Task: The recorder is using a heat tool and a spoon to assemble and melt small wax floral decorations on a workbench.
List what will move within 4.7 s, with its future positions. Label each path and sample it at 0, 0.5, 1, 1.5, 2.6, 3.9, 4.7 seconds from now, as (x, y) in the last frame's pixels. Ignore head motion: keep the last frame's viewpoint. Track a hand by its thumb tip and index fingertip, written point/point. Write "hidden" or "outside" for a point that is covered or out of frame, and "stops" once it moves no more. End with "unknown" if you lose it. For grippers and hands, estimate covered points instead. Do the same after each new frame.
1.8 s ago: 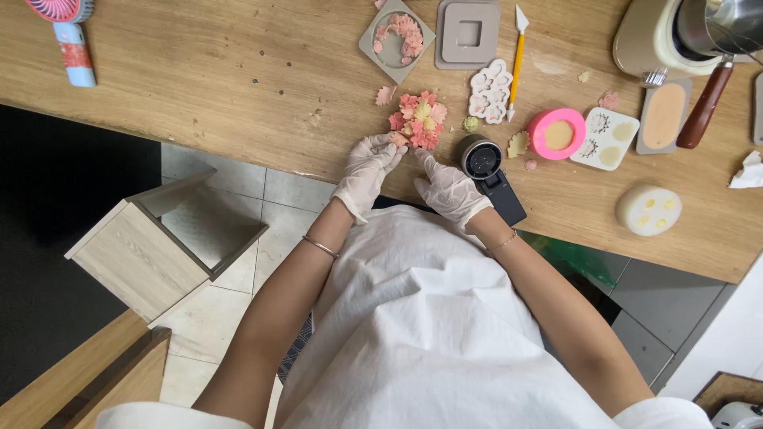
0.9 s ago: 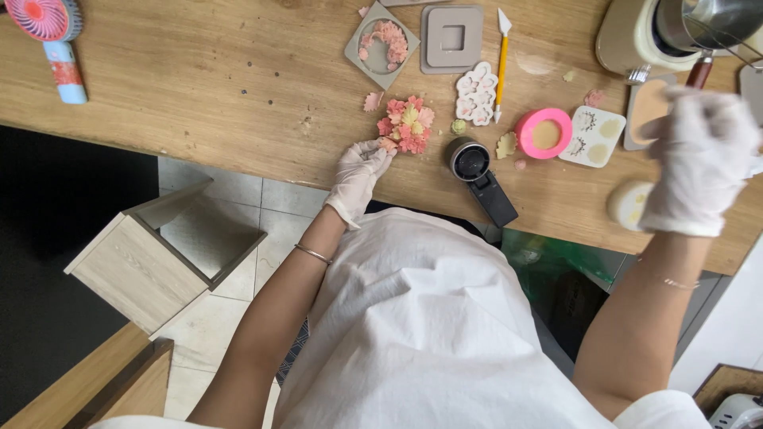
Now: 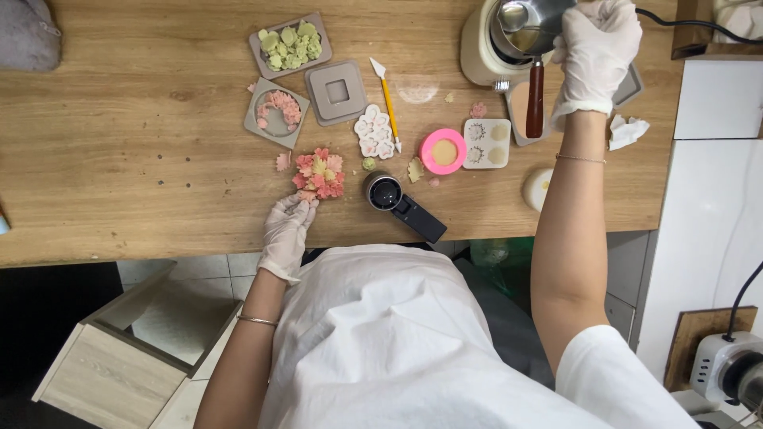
pale pink wax petal: (306, 195) (304, 197) (372, 146) (508, 81) (547, 81) (317, 207) (317, 204)
long-handled metal spoon: (548, 24) (567, 21) (599, 29) (652, 59) (687, 55) (525, 46) (525, 46)
left hand: (304, 203)/(301, 197) (300, 204)/(297, 200) (367, 154)/(369, 146) (496, 90)/(499, 81) (529, 90)/(535, 76) (316, 213)/(312, 210) (315, 210)/(312, 206)
right hand: (569, 13)/(578, 20) (593, 2)/(583, 3) (647, 25)/(636, 17) (727, 58)/(694, 55) (737, 57)/(729, 42) (380, 147)/(374, 106) (335, 172)/(320, 157)

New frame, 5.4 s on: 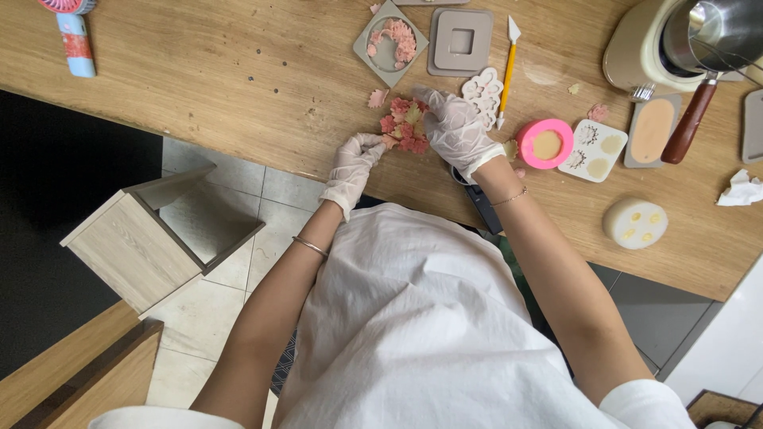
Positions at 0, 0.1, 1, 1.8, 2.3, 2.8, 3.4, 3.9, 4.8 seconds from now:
long-handled metal spoon: (727, 52) (727, 52) (727, 52) (727, 52) (727, 52) (727, 52) (738, 63) outside outside
right hand: (433, 113)/(413, 89) (433, 112)/(414, 87) (430, 124)/(403, 102) (435, 115)/(407, 92) (549, 93)/(533, 56) outside/(748, 69) (749, 67)/outside outside outside

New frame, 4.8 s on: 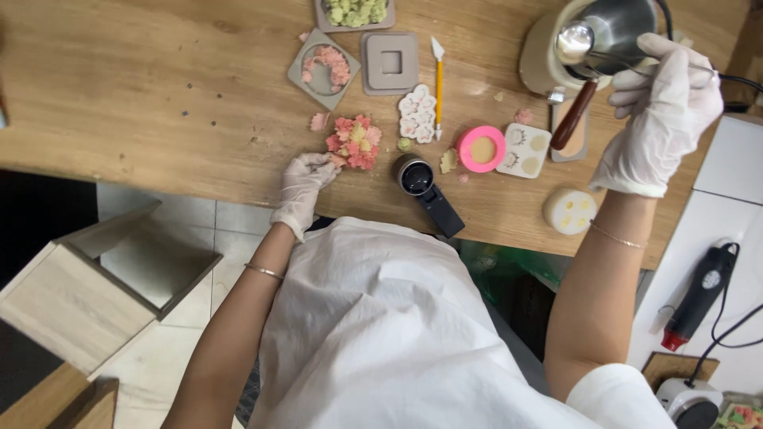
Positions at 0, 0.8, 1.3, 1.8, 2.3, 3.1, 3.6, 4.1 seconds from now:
pale pink wax petal: (337, 160) (350, 156) stops
long-handled metal spoon: (622, 60) (360, 159) (336, 168) (327, 170) (328, 176) (339, 160) (496, 107) (620, 65)
left hand: (332, 164)/(328, 158) (345, 159)/(342, 154) stops
right hand: (673, 59)/(640, 61) (396, 160)/(390, 146) (376, 167)/(375, 164) (362, 183)/(344, 161) (362, 190)/(339, 173) (377, 181)/(359, 160) unknown

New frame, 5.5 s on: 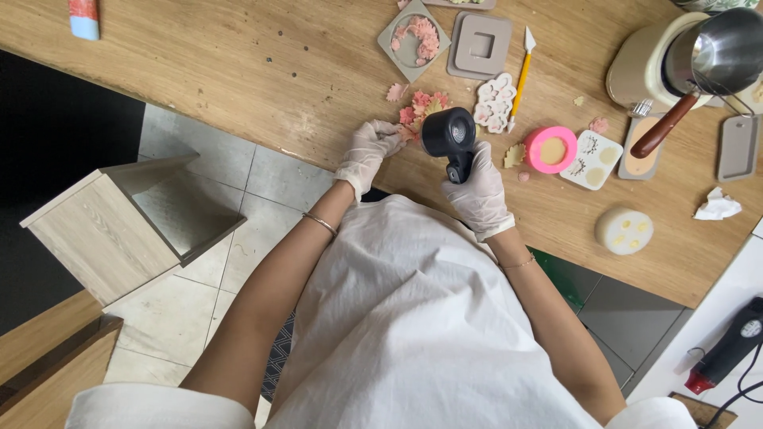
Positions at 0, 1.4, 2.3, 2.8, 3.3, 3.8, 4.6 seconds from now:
black handheld blower tool: (453, 141) (434, 164) (440, 164) stops
right hand: (450, 174)/(462, 148) (430, 190)/(438, 169) stops

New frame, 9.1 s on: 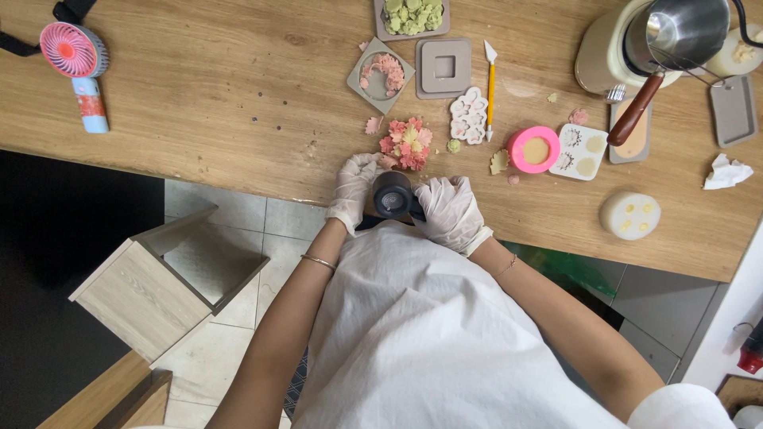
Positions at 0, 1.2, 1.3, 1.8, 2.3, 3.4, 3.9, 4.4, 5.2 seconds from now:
black handheld blower tool: (399, 198) (404, 193) (403, 193) (402, 197) (402, 195) (478, 183) (472, 187) stops
left hand: (374, 161)/(380, 155) (375, 165)/(379, 156) (376, 165)/(379, 156) (375, 163)/(379, 154) (381, 163)/(381, 151) (415, 175)/(393, 159) (413, 168)/(392, 162) (410, 166)/(390, 166) (393, 178)/(380, 172)
right hand: (415, 210)/(417, 194) (416, 207)/(423, 189) (418, 208)/(423, 189) (415, 211)/(420, 192) (416, 210)/(420, 189) (464, 208)/(488, 189) (463, 211)/(484, 189) stops

